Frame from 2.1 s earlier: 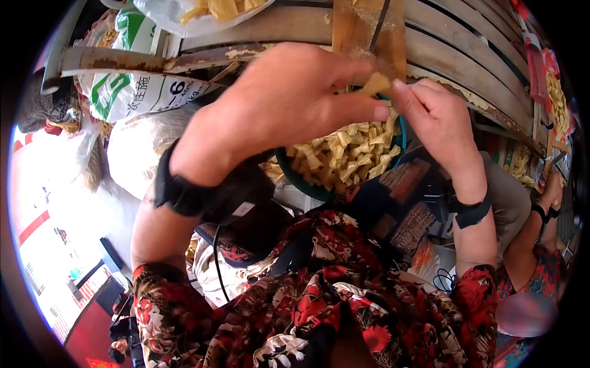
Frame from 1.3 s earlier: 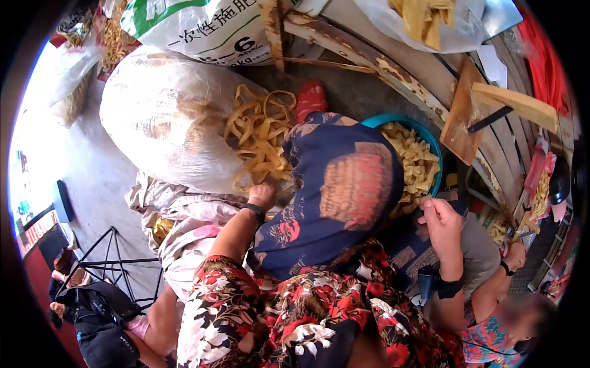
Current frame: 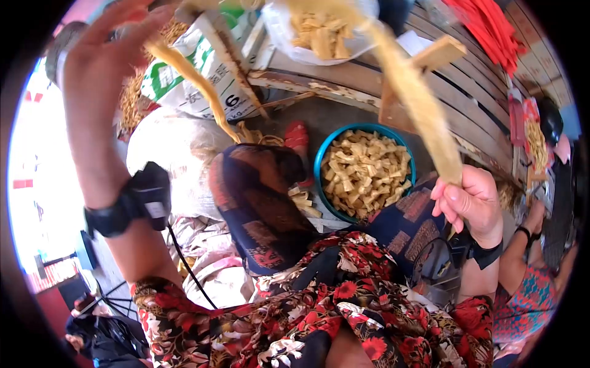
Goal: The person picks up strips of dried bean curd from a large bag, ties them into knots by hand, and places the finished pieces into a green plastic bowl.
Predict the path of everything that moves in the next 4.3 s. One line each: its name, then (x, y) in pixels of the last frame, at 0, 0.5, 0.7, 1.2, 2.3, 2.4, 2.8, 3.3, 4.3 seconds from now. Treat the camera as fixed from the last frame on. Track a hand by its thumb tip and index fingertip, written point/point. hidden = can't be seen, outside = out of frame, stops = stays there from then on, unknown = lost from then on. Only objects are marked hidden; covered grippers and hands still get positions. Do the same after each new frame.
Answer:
long dried bean curd strip: (406, 78) (408, 251) (412, 234) (403, 245) (405, 192) (402, 202) (406, 200) (414, 192) (406, 89)
left hand: (146, 32)/(142, 19) (361, 248)/(379, 244) (380, 218)/(376, 210) (368, 247)/(382, 235) (399, 202)/(401, 189) (398, 200)/(400, 181) (405, 204)/(406, 214) (388, 188)/(384, 180) (399, 84)/(386, 84)
right hand: (449, 189)/(438, 196) (436, 267)/(432, 261) (432, 252)/(425, 247) (430, 252)/(422, 251) (414, 202)/(422, 167) (420, 205)/(414, 170) (425, 199)/(426, 170) (444, 205)/(430, 222) (419, 94)/(421, 100)

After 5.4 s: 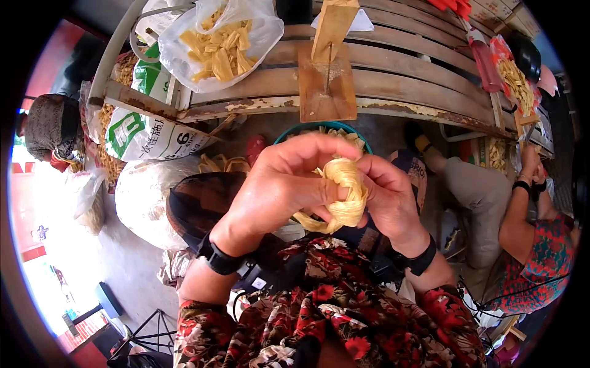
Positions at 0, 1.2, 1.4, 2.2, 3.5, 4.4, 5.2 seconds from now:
long dried bean curd strip: (344, 191) (349, 185) (348, 172) (308, 79) (348, 173) (344, 165) (331, 80)
left hand: (344, 186)/(345, 168) (313, 187)/(315, 179) (320, 180)/(320, 170) (303, 81)/(296, 80) (339, 171)/(340, 156) (309, 162)/(309, 161) (314, 83)/(308, 84)
right hand: (356, 175)/(348, 180) (382, 180)/(379, 202) (387, 153)/(372, 168) (347, 83)/(356, 87) (360, 169)/(361, 135) (375, 169)/(372, 192) (347, 79)/(350, 87)

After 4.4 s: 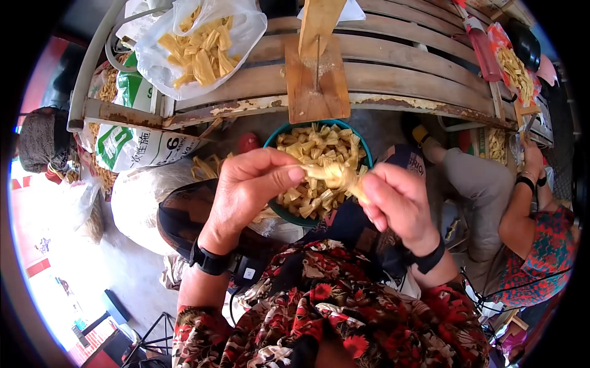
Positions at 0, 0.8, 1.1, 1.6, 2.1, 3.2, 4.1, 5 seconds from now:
long dried bean curd strip: (336, 176) (320, 77) (317, 86) (337, 219) (334, 164) (341, 156) (292, 79) (333, 190)
left hand: (298, 174)/(299, 172) (301, 82)/(295, 83) (307, 87)/(303, 97) (328, 180)/(330, 157) (327, 173)/(326, 160) (313, 169)/(309, 160) (291, 75)/(285, 84) (329, 176)/(333, 151)
right hand: (370, 180)/(368, 203) (337, 76)/(341, 84) (331, 87)/(342, 90) (370, 212)/(357, 206) (347, 181)/(350, 147) (375, 138)/(350, 159) (340, 78)/(351, 90) (346, 163)/(338, 168)

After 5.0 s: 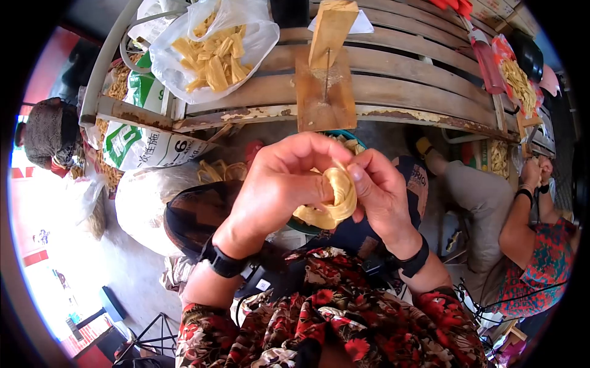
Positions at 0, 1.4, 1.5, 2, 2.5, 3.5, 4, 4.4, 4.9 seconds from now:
long dried bean curd strip: (339, 196) (344, 175) (340, 168) (323, 129) (328, 94) (320, 207) (321, 258) (405, 186) (333, 193)
left hand: (336, 183)/(341, 159) (305, 172)/(308, 162) (301, 171)/(304, 161) (302, 130)/(300, 124) (318, 100)/(313, 101) (313, 194)/(316, 185) (310, 244)/(321, 241) (391, 238)/(374, 201) (288, 193)/(289, 181)
right hand: (352, 171)/(345, 176) (369, 188)/(368, 208) (379, 170)/(355, 187) (341, 130)/(344, 151) (344, 95)/(355, 103) (337, 192)/(338, 177) (351, 254)/(326, 212) (481, 211)/(438, 181) (368, 213)/(346, 218)

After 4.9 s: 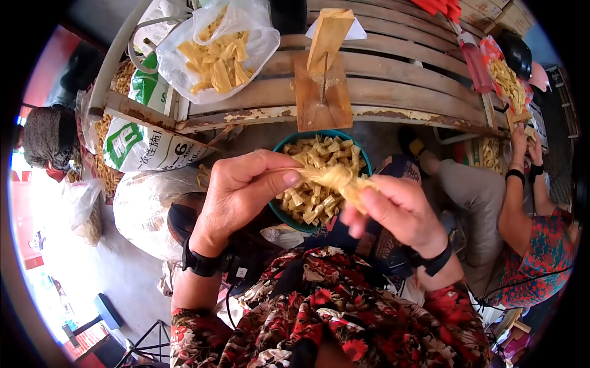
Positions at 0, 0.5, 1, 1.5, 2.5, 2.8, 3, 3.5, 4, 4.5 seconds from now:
long dried bean curd strip: (336, 178) (321, 171) (307, 91) (354, 129) (342, 216) (335, 186) (357, 194) (330, 180) (325, 90) (358, 126)
left hand: (294, 178)/(294, 169) (297, 171)/(301, 161) (303, 87)/(295, 90) (306, 152)/(311, 159) (328, 195)/(337, 184) (337, 197)/(335, 206) (315, 200)/(315, 195) (308, 179)/(308, 167) (316, 85)/(305, 88) (311, 168)/(316, 169)
right hand: (368, 192)/(348, 201) (344, 174)/(348, 203) (344, 88)/(352, 96) (414, 100)/(392, 106) (373, 207)/(355, 166) (366, 201)/(367, 194) (400, 187)/(390, 211) (347, 184)/(354, 208) (338, 88)/(345, 90) (405, 100)/(389, 104)

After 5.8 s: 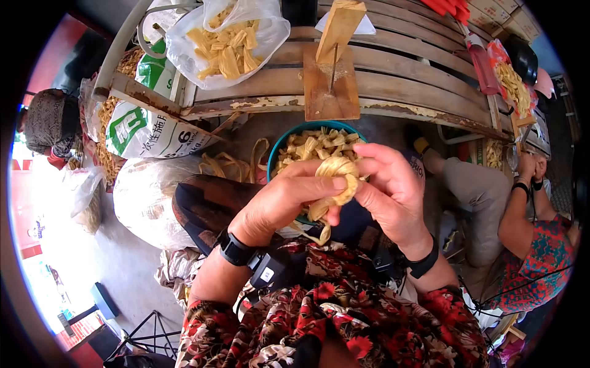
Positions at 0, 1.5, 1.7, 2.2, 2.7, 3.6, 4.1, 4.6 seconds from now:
long dried bean curd strip: (337, 179) (333, 100) (335, 82) (368, 120) (340, 184) (341, 187) (345, 191) (328, 143)
left hand: (346, 180)/(351, 184) (312, 100)/(306, 102) (323, 78)/(313, 82) (344, 142)/(347, 134) (328, 191)/(337, 168) (342, 197)/(347, 202) (312, 200)/(310, 192) (306, 145)/(302, 137)
right hand: (357, 185)/(357, 147) (351, 100)/(356, 113) (350, 82)/(357, 90) (404, 95)/(386, 102) (366, 166)/(357, 181) (364, 189)/(359, 165) (389, 178)/(358, 198) (355, 149)/(349, 171)

